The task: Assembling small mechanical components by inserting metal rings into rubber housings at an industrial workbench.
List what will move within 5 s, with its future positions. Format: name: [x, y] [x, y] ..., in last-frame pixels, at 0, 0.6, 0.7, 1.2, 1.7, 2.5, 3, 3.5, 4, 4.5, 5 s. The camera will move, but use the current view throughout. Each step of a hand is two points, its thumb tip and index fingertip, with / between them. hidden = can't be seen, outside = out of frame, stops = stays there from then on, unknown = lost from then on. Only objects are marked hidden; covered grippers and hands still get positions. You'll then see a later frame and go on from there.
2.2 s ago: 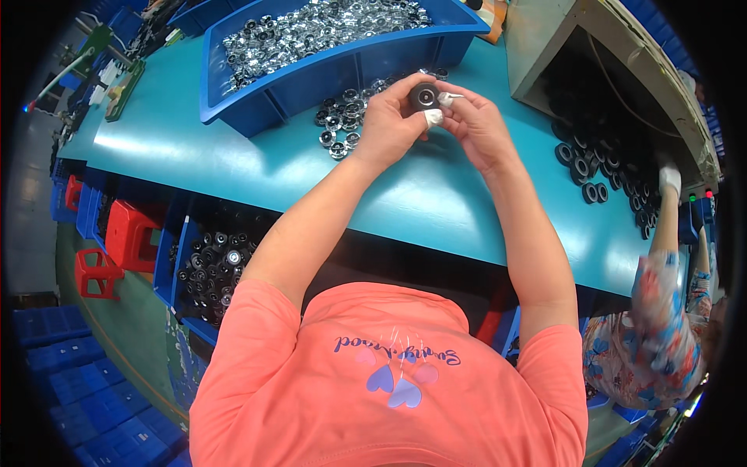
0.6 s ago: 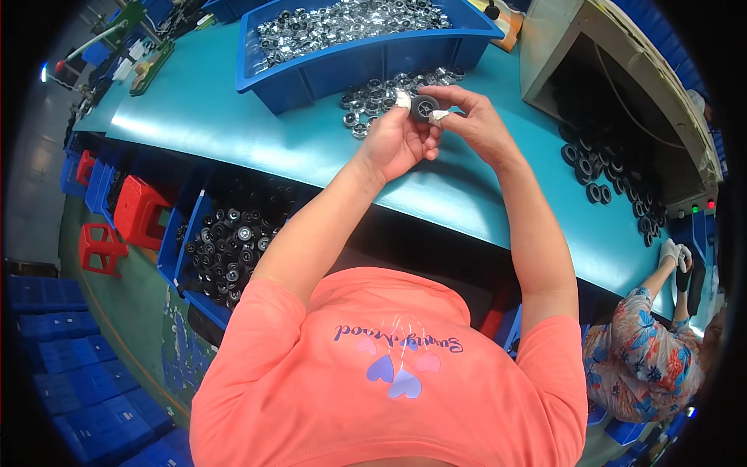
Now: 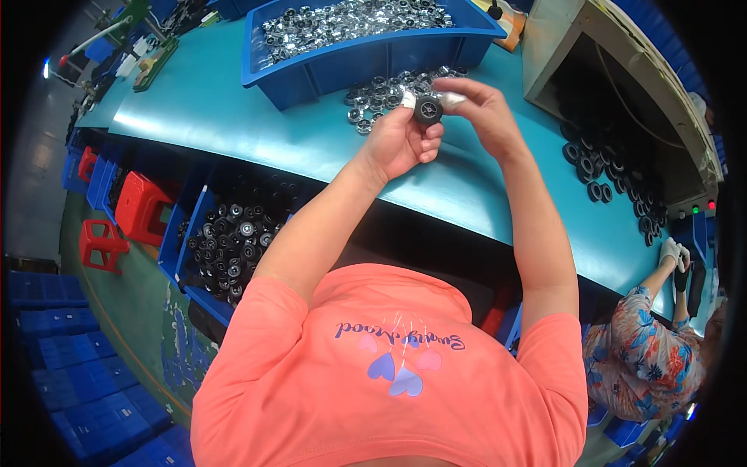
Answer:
black rubber wheel with chrome hub: [428, 111] [225, 209] [252, 189] [421, 126] [421, 132] [312, 168] hidden hidden hidden hidden hidden
left hand: [409, 95]/[441, 112] [217, 203]/[235, 204] [231, 177]/[262, 173] [407, 95]/[423, 117] [416, 110]/[426, 117] [318, 192]/[320, 154] [383, 159]/[390, 141] [473, 160]/[489, 158] [476, 156]/[488, 154] stops
right hand: [450, 103]/[438, 83] [568, 100]/[567, 92] [563, 96]/[561, 87] [434, 132]/[425, 116] [434, 134]/[425, 120] [479, 145]/[471, 140] [549, 68]/[554, 58] [566, 53]/[587, 53] [547, 46]/[566, 40] [555, 86]/[560, 80] [538, 147]/[540, 133]

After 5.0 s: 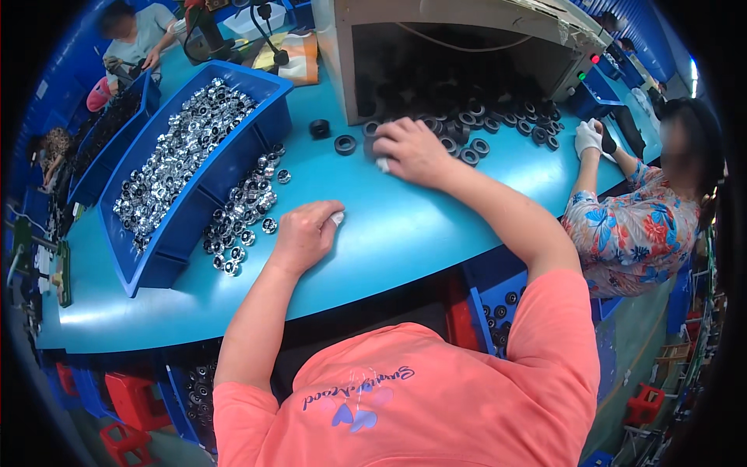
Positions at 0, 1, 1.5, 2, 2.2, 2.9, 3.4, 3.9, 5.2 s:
black rubber tire: [320, 128] [293, 134] [293, 134] [293, 134] [293, 134] [293, 134] [293, 134] [293, 134] [299, 151]
black rubber tire: [376, 147] [395, 174] stops
right hand: [385, 164]/[380, 151] [451, 141]/[455, 107] [414, 63]/[420, 57] [447, 124]/[461, 93] [442, 121]/[452, 96] [430, 114]/[434, 98] [393, 60]/[393, 47] [316, 93]/[311, 77] [335, 154]/[310, 146]

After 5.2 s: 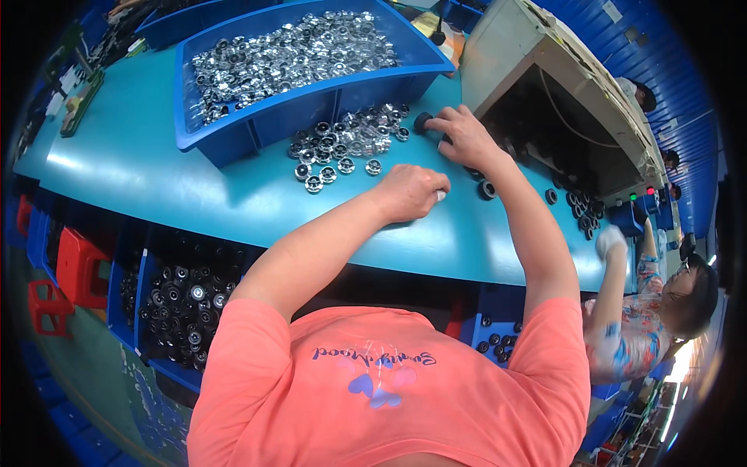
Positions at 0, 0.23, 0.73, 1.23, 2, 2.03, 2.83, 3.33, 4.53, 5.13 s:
black rubber tire: [424, 123] [437, 135] [419, 126] [399, 117] [405, 136] [405, 137] [413, 137] [423, 148] [424, 139] [421, 135]
chrome metal hub: [402, 134] hidden hidden hidden [440, 137] [441, 138] [448, 145] [452, 147] [442, 141] [429, 152]
left hand: [439, 195]/[444, 191] [426, 160]/[434, 150] [419, 142]/[423, 134] [379, 108]/[405, 103] [388, 115]/[421, 126] [389, 116]/[422, 127] [392, 110]/[426, 136] [430, 164]/[426, 137] [412, 138]/[421, 122] [410, 134]/[416, 119]
right hand: [448, 144]/[430, 124] [453, 166]/[440, 143] [466, 170]/[467, 142] [420, 116]/[413, 104] [436, 146]/[435, 127] [438, 149]/[438, 129] [458, 145]/[445, 138] [456, 157]/[450, 134] [449, 151]/[443, 131] [436, 162]/[436, 144]

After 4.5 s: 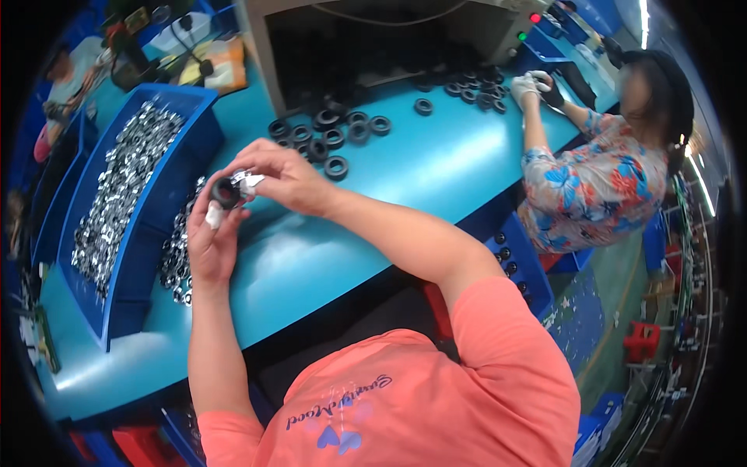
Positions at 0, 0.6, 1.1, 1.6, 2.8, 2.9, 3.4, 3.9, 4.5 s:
black rubber tire: [226, 193] [226, 189] [234, 186] [240, 186] [224, 203] [222, 199] [221, 207] [228, 203] [241, 199]
chrome metal hub: [239, 181] [240, 199] [243, 197] hidden [228, 204] [226, 198] hidden hidden hidden
left hand: [215, 205]/[221, 174] [213, 200]/[219, 173] [229, 201]/[233, 169] [239, 200]/[234, 170] [227, 202]/[226, 185] [225, 200]/[225, 181] [224, 201]/[225, 187] [228, 201]/[229, 182] [251, 209]/[235, 177]
right hand: [247, 188]/[228, 176] [245, 208]/[234, 192] [255, 198]/[249, 182] [247, 194]/[247, 183] [242, 205]/[235, 199] [241, 200]/[231, 194] [239, 208]/[227, 202] [242, 199]/[237, 197] [241, 208]/[244, 193]

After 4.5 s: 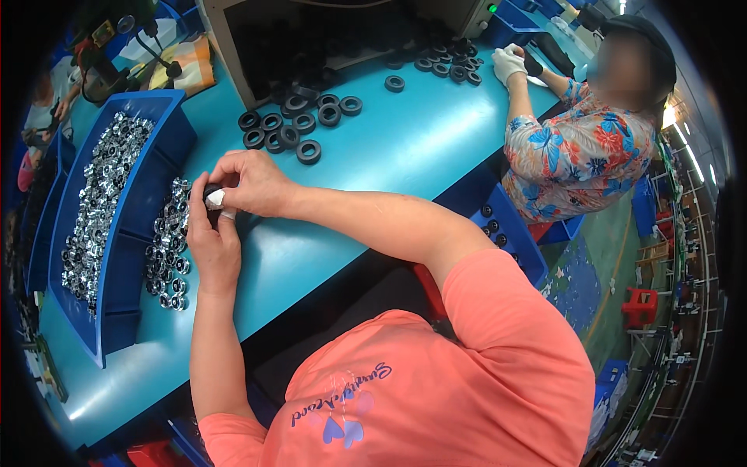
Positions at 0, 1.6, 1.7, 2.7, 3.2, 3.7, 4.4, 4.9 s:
left hand: [223, 205]/[204, 175] [225, 204]/[202, 175] [225, 204]/[202, 176] [204, 204]/[198, 181] [230, 203]/[208, 170] [221, 207]/[203, 175] [221, 210]/[207, 180] [217, 204]/[201, 176]
right hand: [212, 205]/[214, 190] [212, 205]/[206, 191] [212, 205]/[206, 191] [219, 194]/[204, 190] [225, 174]/[214, 178] [223, 198]/[208, 182] [208, 202]/[212, 197] [207, 193]/[208, 189]

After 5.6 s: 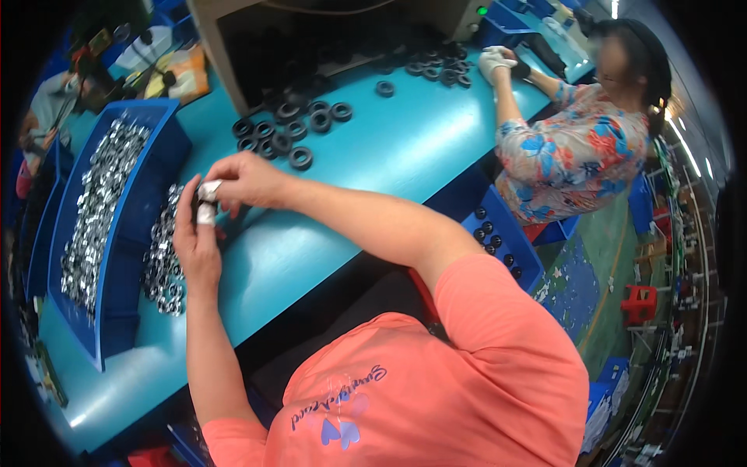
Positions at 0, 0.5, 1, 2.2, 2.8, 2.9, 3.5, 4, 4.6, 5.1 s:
black rubber tire: [204, 200] [215, 194] [211, 196] [212, 199] [209, 196] [182, 215] hidden hidden hidden hidden
chrome metal hub: hidden [215, 193] [211, 194] [213, 197] [209, 196] [182, 214] hidden hidden hidden hidden
black rubber tire: [300, 158] [300, 158] [300, 158] [300, 158] [300, 158] [300, 158] [303, 157] [306, 156] [158, 203] [165, 203]
left hand: [207, 202]/[203, 178] [229, 209]/[209, 176] [220, 203]/[207, 178] [217, 203]/[209, 185] [223, 210]/[198, 189] [203, 229]/[174, 211] [198, 435]/[176, 429] [264, 230]/[263, 207] [174, 205]/[159, 178] [185, 204]/[168, 181]
right hand: [210, 191]/[210, 195] [221, 175]/[217, 184] [219, 183]/[212, 181] [216, 182]/[212, 183] [219, 169]/[213, 174] [222, 165]/[215, 169] [225, 175]/[224, 167] [305, 170]/[312, 141] [212, 212]/[204, 201] [214, 241]/[206, 227]

